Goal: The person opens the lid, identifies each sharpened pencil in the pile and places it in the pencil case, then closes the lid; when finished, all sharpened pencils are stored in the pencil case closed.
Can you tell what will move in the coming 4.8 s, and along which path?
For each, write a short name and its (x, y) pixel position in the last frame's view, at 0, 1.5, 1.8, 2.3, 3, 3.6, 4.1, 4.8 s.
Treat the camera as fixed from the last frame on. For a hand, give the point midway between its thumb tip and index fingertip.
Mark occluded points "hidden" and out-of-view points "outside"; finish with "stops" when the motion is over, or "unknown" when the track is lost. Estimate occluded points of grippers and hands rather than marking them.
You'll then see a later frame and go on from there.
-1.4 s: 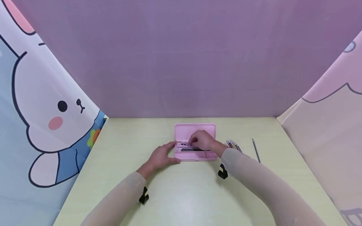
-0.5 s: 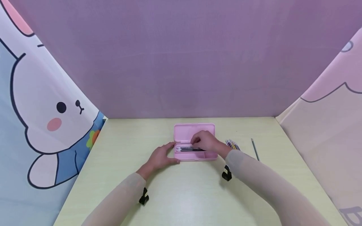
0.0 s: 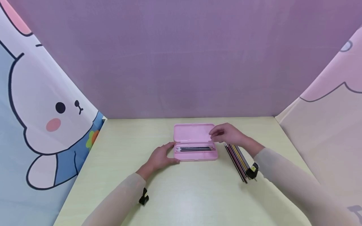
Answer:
silver-blue pencil: hidden (246, 161) (247, 161) (247, 161) (246, 159) (246, 155) (223, 141) (196, 137)
right hand: (210, 137) (241, 153) (241, 153) (241, 151) (240, 150) (239, 146) (217, 136) (190, 134)

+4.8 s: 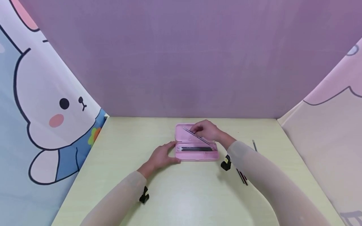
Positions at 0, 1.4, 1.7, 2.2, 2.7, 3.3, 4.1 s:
silver-blue pencil: (198, 137) (196, 146) stops
right hand: (191, 134) (189, 145) (190, 146) (199, 138) (226, 137) (239, 148) (240, 151)

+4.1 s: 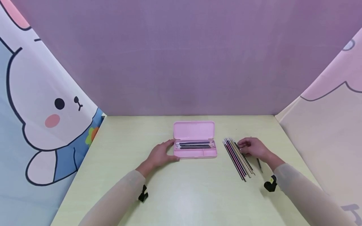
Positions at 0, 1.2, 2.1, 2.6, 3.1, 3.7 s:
black pencil: (244, 157) (244, 153) (242, 144) (222, 134) (198, 134) (195, 142)
right hand: (238, 148) (238, 143) (236, 138) (215, 129) (193, 131) (188, 140)

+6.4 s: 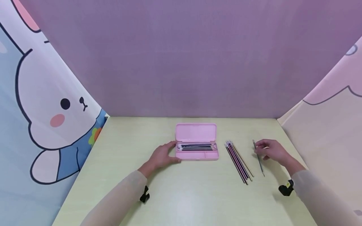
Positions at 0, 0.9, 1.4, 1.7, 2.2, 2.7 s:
gray-green pencil: (259, 158) (260, 158) (259, 155) (251, 143) (220, 136) (198, 140)
right hand: (254, 148) (256, 153) (255, 148) (246, 139) (217, 134) (195, 141)

